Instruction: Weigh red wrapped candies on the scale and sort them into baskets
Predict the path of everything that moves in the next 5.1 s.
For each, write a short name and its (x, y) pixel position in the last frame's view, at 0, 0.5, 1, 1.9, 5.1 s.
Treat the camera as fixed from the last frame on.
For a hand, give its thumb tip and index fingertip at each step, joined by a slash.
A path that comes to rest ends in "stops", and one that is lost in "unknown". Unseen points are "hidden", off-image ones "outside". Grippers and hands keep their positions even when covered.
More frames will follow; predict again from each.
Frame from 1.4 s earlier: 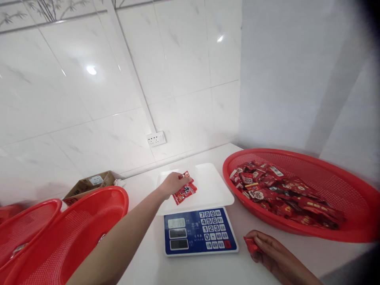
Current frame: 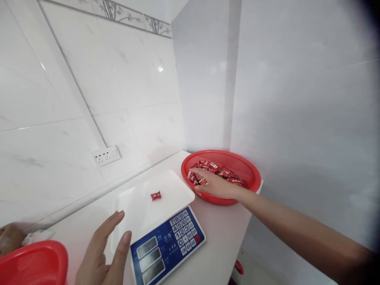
red packet with white label: hidden hidden (196, 162) (145, 209) (145, 209)
orange-edged red candy packet: hidden hidden (197, 162) (167, 186) (171, 205)
flat red candy packet: hidden hidden (197, 162) (174, 182) (165, 188)
right hand: (196, 188)/(188, 169) (208, 187)/(200, 175) (202, 166)/(194, 160) (170, 190)/(163, 178) (193, 162)/(191, 163)

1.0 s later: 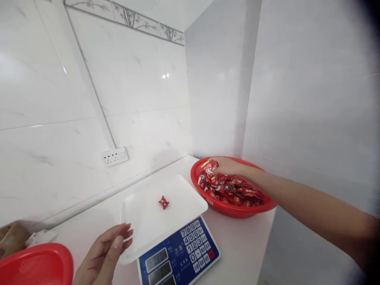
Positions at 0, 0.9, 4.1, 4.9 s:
red packet with white label: (209, 168) (155, 216) stops
orange-edged red candy packet: (209, 168) (178, 192) (183, 214) (183, 214)
flat red candy packet: (209, 168) (186, 188) (176, 194) (176, 194)
red patterned candy packet: hidden hidden (206, 164) (146, 203)
left hand: (118, 233)/(121, 229) (127, 234)/(130, 228) (134, 237)/(135, 231) (137, 233)/(133, 217)
right hand: (215, 173)/(207, 166) (183, 197)/(175, 184) (205, 168)/(203, 169) (143, 213)/(144, 211)

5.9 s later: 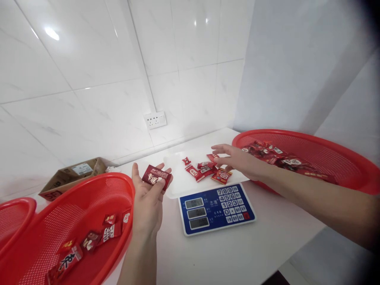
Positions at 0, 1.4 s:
dark red candy packet: (156, 177) (194, 193)
left hand: (162, 175)/(133, 164) (196, 191)/(201, 189)

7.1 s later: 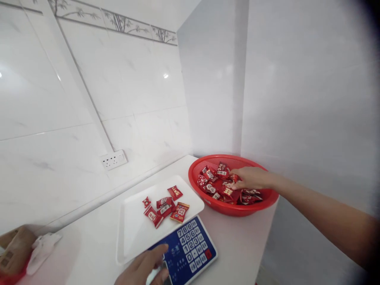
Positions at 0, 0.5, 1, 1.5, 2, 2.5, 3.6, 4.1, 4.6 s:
small red wrapped candy: (147, 203) (147, 203) (147, 203) (146, 207) (145, 212) hidden outside stops
red packet with white label: (154, 216) (154, 216) (154, 216) (156, 219) (147, 216) outside stops
orange-edged red candy packet: (180, 212) (180, 212) (180, 212) (180, 212) (180, 212) (180, 212) (180, 212) (180, 212) (180, 201)
red packet with white label: (166, 210) (166, 210) (166, 210) (166, 210) (166, 210) (166, 210) (57, 284) hidden hidden
red patterned candy packet: (164, 203) (164, 203) (164, 203) (164, 203) (164, 203) (164, 203) (67, 273) outside outside

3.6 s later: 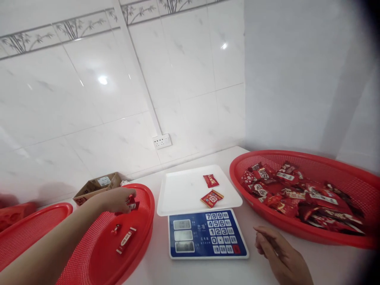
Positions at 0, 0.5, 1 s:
orange-edged red candy packet: (212, 198) (212, 198) (213, 188)
red patterned candy packet: (132, 203) (119, 225) (119, 225)
left hand: (130, 208)/(135, 201) (222, 201)/(216, 177) (220, 189)/(215, 184)

